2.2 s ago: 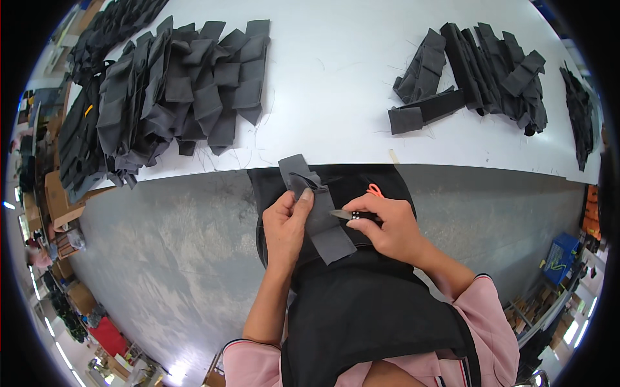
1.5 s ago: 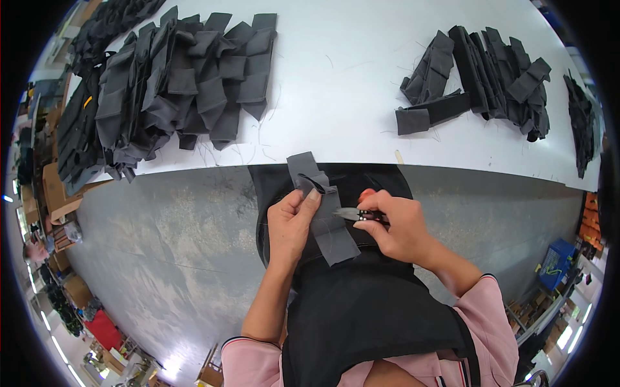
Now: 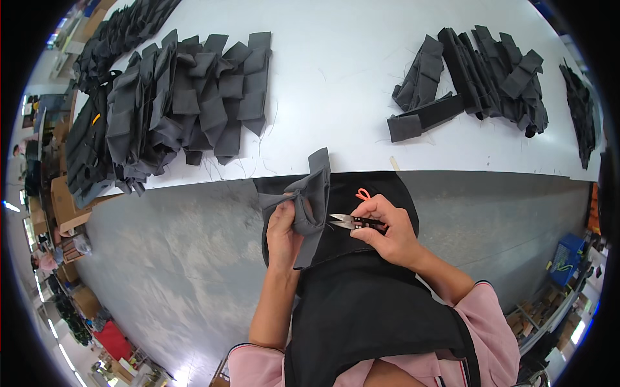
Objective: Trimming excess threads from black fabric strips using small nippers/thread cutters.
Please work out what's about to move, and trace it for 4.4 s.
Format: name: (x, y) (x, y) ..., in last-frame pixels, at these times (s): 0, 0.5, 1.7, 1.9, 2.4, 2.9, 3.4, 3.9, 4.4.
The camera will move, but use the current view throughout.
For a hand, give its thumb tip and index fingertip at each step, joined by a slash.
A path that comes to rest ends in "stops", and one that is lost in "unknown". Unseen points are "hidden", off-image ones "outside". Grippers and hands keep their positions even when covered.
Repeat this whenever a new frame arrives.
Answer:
black thread nippers with orange cord: (356, 223) (357, 222) (438, 129) (440, 110) (462, 152) (360, 161) (355, 144) (369, 161) (370, 165)
black looped fabric strip: (311, 205) (316, 209) (219, 77) (230, 86) (230, 86) (230, 86) (230, 86) (230, 86) (242, 83)
black looped fabric strip: (424, 118) (424, 118) (427, 116) (417, 119) (446, 155) (337, 164) (327, 163) (346, 176) (349, 179)
left hand: (283, 197)/(300, 202) (290, 208)/(304, 199) (204, 131)/(220, 107) (206, 132)/(221, 96) (301, 160)/(310, 149) (353, 177)/(327, 146) (294, 155)/(279, 127) (211, 107)/(213, 98) (223, 97)/(223, 84)
right hand: (353, 232)/(357, 217) (351, 231)/(352, 217) (431, 122)/(427, 112) (431, 108)/(431, 101) (455, 148)/(462, 147) (344, 168)/(340, 159) (334, 160)/(324, 148) (353, 177)/(341, 163) (355, 178)/(346, 166)

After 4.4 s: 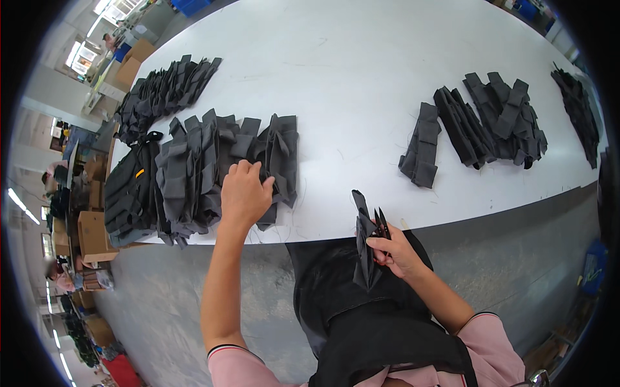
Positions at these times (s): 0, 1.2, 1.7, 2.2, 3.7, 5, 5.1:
black thread nippers with orange cord: (382, 228) (378, 231) (375, 231) (379, 231) (359, 229) (352, 259) (351, 259)
black looped fabric strip: (365, 241) (365, 244) (362, 244) (365, 245) (343, 250) (336, 275) (336, 276)
left hand: (261, 176)/(260, 165) (244, 174)/(240, 182) (265, 185)/(260, 181) (227, 237)/(227, 248) (324, 239)/(329, 242) (317, 240)/(339, 256) (317, 240)/(338, 256)
right hand: (370, 240)/(363, 230) (366, 244)/(363, 230) (362, 242)/(360, 232) (364, 242)/(362, 232) (357, 241)/(348, 238) (359, 266)/(349, 252) (360, 267)/(351, 255)

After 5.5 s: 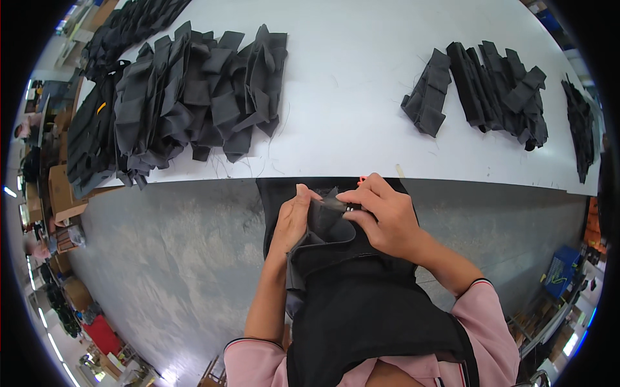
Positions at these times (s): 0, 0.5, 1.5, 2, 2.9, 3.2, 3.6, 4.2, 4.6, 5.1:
black thread nippers with orange cord: (347, 207) (332, 222) (339, 230) (342, 227) (365, 215) (365, 218) (353, 215) (351, 195) (345, 224) (339, 238)
black looped fabric strip: (322, 228) (311, 244) (315, 248) (316, 248) (331, 200) (318, 192) (317, 190) (307, 189) stops
left hand: (298, 181)/(322, 204) (304, 183)/(326, 216) (312, 188)/(330, 220) (315, 192)/(332, 224) (334, 230)/(332, 197) (330, 216)/(315, 192) (329, 215)/(312, 190) (316, 190)/(317, 180) (295, 187)/(327, 174) unknown
right hand: (351, 213)/(346, 197) (351, 224)/(342, 218) (350, 235)/(341, 224) (353, 235)/(347, 225) (357, 207)/(352, 201) (367, 226)/(365, 206) (357, 225)/(353, 206) (342, 200)/(345, 186) (338, 232)/(342, 216) (342, 242)/(341, 228)

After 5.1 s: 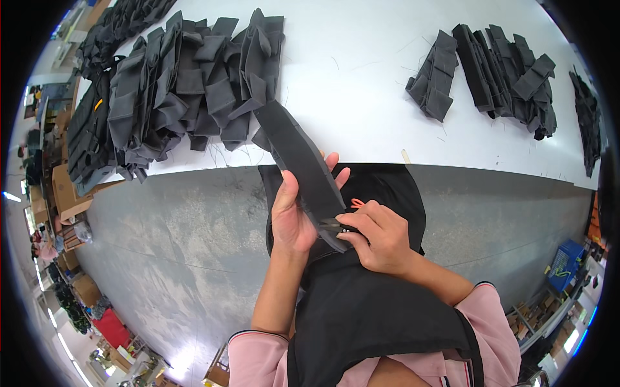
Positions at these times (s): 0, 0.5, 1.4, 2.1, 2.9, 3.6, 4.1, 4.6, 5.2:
black thread nippers with orange cord: (342, 228) (343, 229) (336, 210) (356, 206) (351, 208) (332, 222) (320, 231) (323, 230) (356, 222)
black looped fabric strip: (308, 173) (303, 175) (307, 174) (307, 180) (312, 184) (301, 193) (301, 193) (303, 191) (309, 198)
right hand: (345, 232)/(343, 218) (348, 232)/(346, 220) (341, 215)/(339, 202) (360, 212)/(362, 196) (353, 215)/(354, 200) (329, 229)/(329, 215) (325, 235)/(322, 224) (328, 235)/(324, 223) (344, 231)/(344, 211)

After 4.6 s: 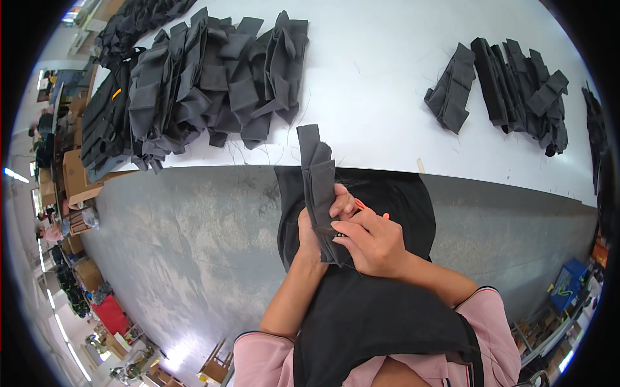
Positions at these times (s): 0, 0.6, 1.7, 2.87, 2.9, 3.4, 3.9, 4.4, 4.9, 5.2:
black thread nippers with orange cord: (337, 233) (369, 227) (371, 193) (388, 172) (388, 172) (391, 181) (405, 172) (424, 147) (399, 187) (400, 186)
black looped fabric strip: (320, 193) (325, 201) (332, 210) (351, 228) (352, 224) (347, 226) (347, 229) (354, 232) (348, 227) (352, 224)
left hand: (325, 194)/(340, 191) (320, 195)/(339, 185) (331, 200)/(340, 205) (341, 199)/(362, 180) (341, 195)/(363, 179) (342, 191)/(364, 176) (347, 197)/(365, 182) (362, 206)/(377, 195) (353, 198)/(367, 184) (363, 205)/(367, 185)
right hand: (341, 238)/(339, 227) (357, 236)/(358, 216) (373, 199)/(373, 187) (367, 189)/(363, 182) (370, 190)/(365, 182) (396, 183)/(389, 166) (399, 185)/(397, 164) (406, 153)/(405, 165) (400, 195)/(403, 177) (400, 196)/(404, 179)

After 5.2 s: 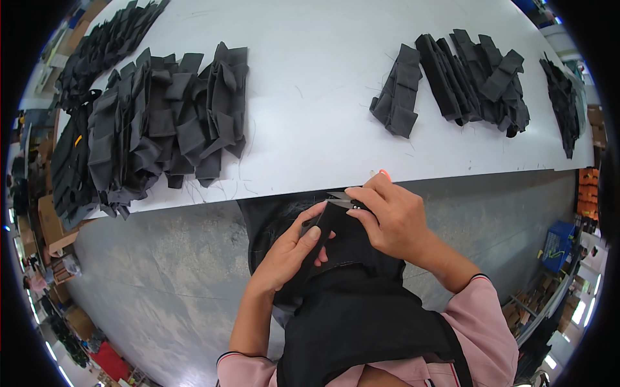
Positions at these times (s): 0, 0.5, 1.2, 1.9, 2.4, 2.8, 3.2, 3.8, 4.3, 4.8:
black thread nippers with orange cord: (354, 203) (354, 205) (354, 206) (351, 193) (347, 204) (346, 207) (351, 195) (325, 176) (321, 215) (319, 219)
black looped fabric strip: (313, 247) (311, 244) (309, 241) (310, 252) (310, 251) (306, 236) (302, 222) (315, 239) (296, 231) (304, 233)
right hand: (355, 212)/(355, 196) (358, 211)/(356, 195) (353, 212)/(356, 196) (352, 204)/(350, 189) (346, 215)/(343, 202) (350, 211)/(343, 203) (352, 203)/(349, 192) (311, 184)/(311, 179) (327, 219)/(325, 205) (325, 220)/(320, 206)

